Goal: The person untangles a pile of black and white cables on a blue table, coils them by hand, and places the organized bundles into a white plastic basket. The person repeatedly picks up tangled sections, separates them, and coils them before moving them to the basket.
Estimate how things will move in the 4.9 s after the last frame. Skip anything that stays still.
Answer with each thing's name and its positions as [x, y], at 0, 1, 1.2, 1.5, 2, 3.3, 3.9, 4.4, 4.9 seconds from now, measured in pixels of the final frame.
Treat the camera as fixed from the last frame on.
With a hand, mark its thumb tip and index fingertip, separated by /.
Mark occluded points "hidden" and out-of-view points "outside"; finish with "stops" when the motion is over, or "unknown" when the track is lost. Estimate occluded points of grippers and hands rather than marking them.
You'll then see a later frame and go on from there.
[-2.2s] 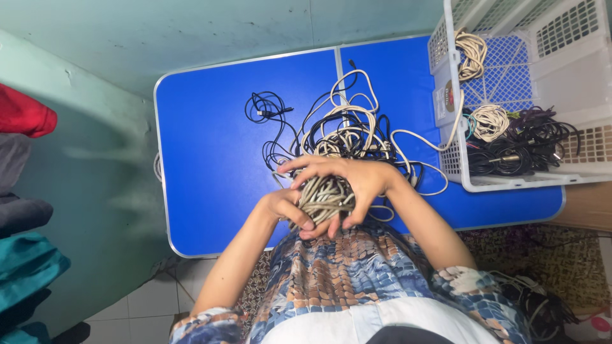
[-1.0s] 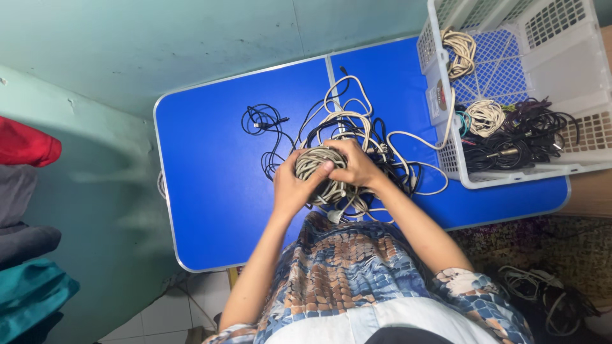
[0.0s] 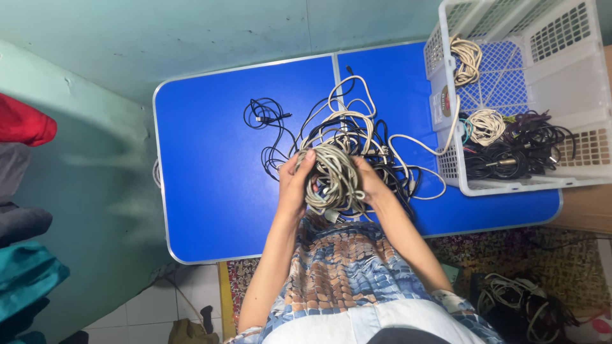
coiled grey cable: [331, 179] [330, 175] [334, 178] [338, 180] [326, 176] [352, 179] [413, 153] [508, 100] [553, 65]
left hand: [309, 153]/[317, 158] [328, 159]/[322, 155] [332, 162]/[326, 156] [332, 159]/[326, 154] [322, 155]/[314, 155] [345, 157]/[339, 158] [412, 128]/[394, 130] [372, 121]/[364, 116] [298, 181]/[293, 180]
right hand: [337, 162]/[331, 163] [353, 162]/[342, 163] [352, 165]/[342, 161] [357, 161]/[341, 164] [364, 157]/[365, 148] [372, 160]/[365, 155] [417, 159]/[419, 132] [499, 107]/[509, 99] [557, 52]/[551, 81]

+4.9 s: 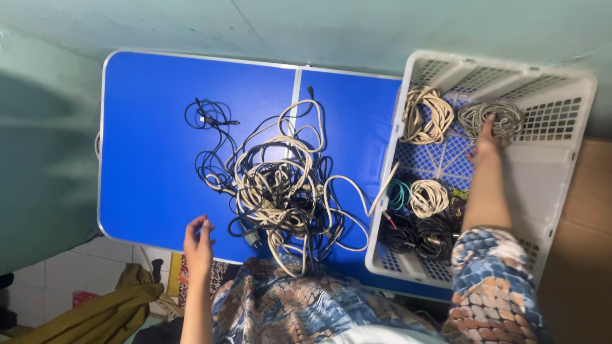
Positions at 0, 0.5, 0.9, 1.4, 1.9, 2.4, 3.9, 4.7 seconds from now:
coiled grey cable: [491, 119] [450, 88] stops
tangle of black and white cables: [277, 191] [277, 191] [277, 191] [276, 166] [254, 185] [246, 181] [201, 187] [200, 168]
black cable bundle: hidden hidden hidden hidden hidden hidden [261, 233] [294, 207]
left hand: [208, 221]/[206, 217] [243, 217]/[237, 213] [276, 200]/[257, 180] [259, 189]/[254, 182] [205, 174]/[192, 160] [203, 205]/[198, 194] [158, 192]/[165, 178] [172, 193]/[177, 187]
right hand: [499, 105]/[494, 130] [457, 108]/[481, 119] [425, 146]/[427, 141] [302, 209]/[313, 178] [276, 180]/[290, 172] [232, 244]/[232, 226] [169, 238]/[169, 218] [314, 218]/[330, 202]

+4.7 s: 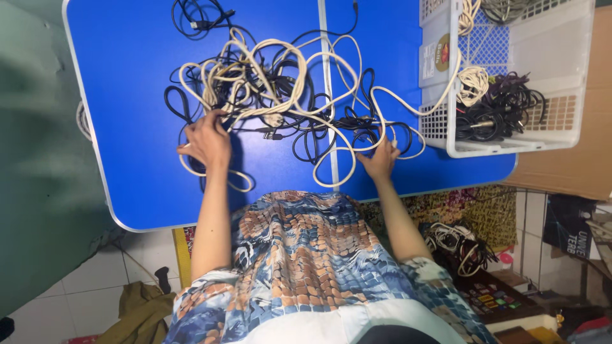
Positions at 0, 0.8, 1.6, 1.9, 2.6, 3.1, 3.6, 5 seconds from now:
thick white cable: [381, 119] [347, 141] [305, 114] [301, 126] [294, 149] [317, 168] [378, 148] [315, 150]
tangle of black and white cables: [253, 91] [233, 105] [218, 91] [214, 94] [214, 97] [204, 107] [214, 101] [203, 133]
black cable bundle: [363, 129] [346, 128] [331, 147] [344, 175] stops
left hand: [219, 122]/[224, 115] [319, 150]/[320, 124] [116, 100]/[111, 96] [98, 129]/[93, 127] [198, 128]/[201, 124] [287, 128]/[283, 118] [164, 83]/[165, 82] [127, 93]/[132, 84]
right hand: [361, 153]/[382, 132] [359, 133]/[355, 110] [339, 160]/[335, 149] [423, 96]/[419, 91] [352, 99]/[353, 74] [321, 120]/[308, 105] [434, 111]/[419, 87] [289, 95]/[295, 87]

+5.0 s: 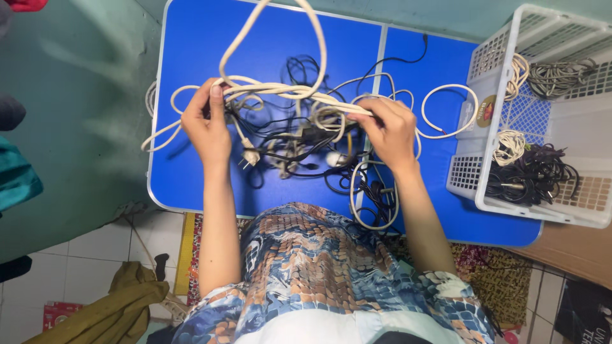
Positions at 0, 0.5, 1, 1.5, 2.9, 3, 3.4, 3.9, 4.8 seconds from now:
thick white cable: [373, 162] [380, 167] [375, 164] [374, 158] [363, 155] [359, 160] [350, 168] [371, 171] [300, 102]
tangle of black and white cables: [292, 124] [320, 129] [271, 108] [290, 97] stops
left hand: [218, 84]/[221, 78] [262, 91]/[264, 93] [162, 114]/[170, 112] [235, 108]/[192, 102] [245, 80]/[245, 63] [227, 65]/[233, 43] [264, 70]/[266, 74] [314, 212]/[303, 202] [227, 77]/[238, 111]
right hand: [350, 115]/[357, 110] [384, 107]/[391, 100] [389, 159]/[389, 159] [370, 189]/[370, 178] [398, 206]/[397, 202] [391, 211]/[399, 215] [423, 204]/[433, 210] [459, 147]/[473, 158] [391, 145]/[401, 135]

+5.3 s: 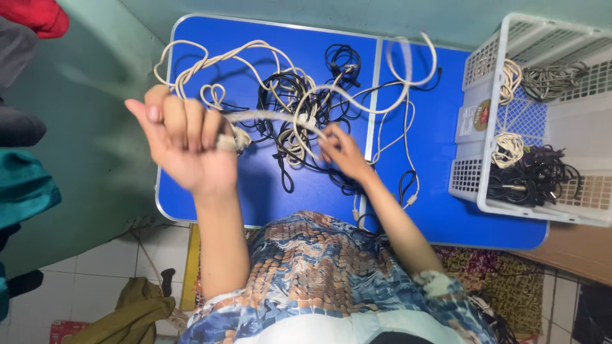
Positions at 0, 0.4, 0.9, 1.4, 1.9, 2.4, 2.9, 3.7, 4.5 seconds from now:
thick white cable: [253, 119] [289, 144] [311, 151] [312, 154] [301, 170] [258, 145] [348, 203] [245, 131] [331, 149]
left hand: [135, 106]/[168, 125] [312, 126]/[314, 147] [271, 152]/[283, 174] [315, 132]/[323, 156] [251, 136]/[278, 173] [256, 112]/[270, 119] [360, 204]/[350, 228] [218, 82]/[243, 94] [322, 116]/[324, 137]
right hand: [321, 142]/[323, 143] [365, 166]/[365, 157] [356, 156]/[358, 153] [338, 190]/[350, 181] [316, 155]/[313, 145] [311, 198]/[327, 190] [388, 158]/[366, 152] [341, 198]/[347, 191] [349, 172]/[347, 162]

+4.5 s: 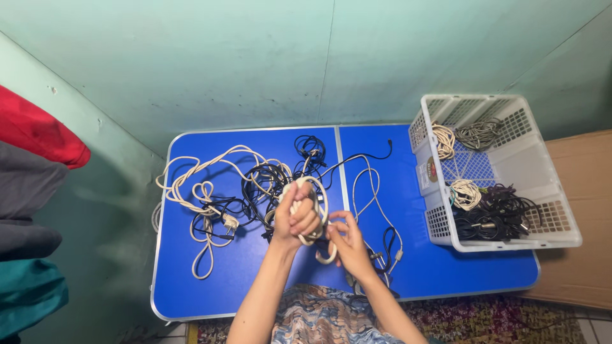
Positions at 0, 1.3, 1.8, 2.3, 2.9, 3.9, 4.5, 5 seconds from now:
thick white cable: [309, 210] [367, 234] [370, 231] [384, 231] [374, 230] [408, 192] [498, 158] [480, 132]
left hand: [294, 183]/[299, 200] [322, 211]/[344, 213] [339, 223]/[342, 212] [368, 250]/[365, 243] [357, 232]/[347, 210] [373, 195]/[369, 183] [308, 215]/[309, 214] [349, 261]/[338, 233]
right hand: [331, 228]/[327, 220] [381, 216]/[371, 228] [386, 218]/[377, 225] [382, 216]/[379, 225] [378, 216]/[374, 224] [419, 206]/[414, 203] [502, 171]/[504, 177] [486, 157]/[502, 153]

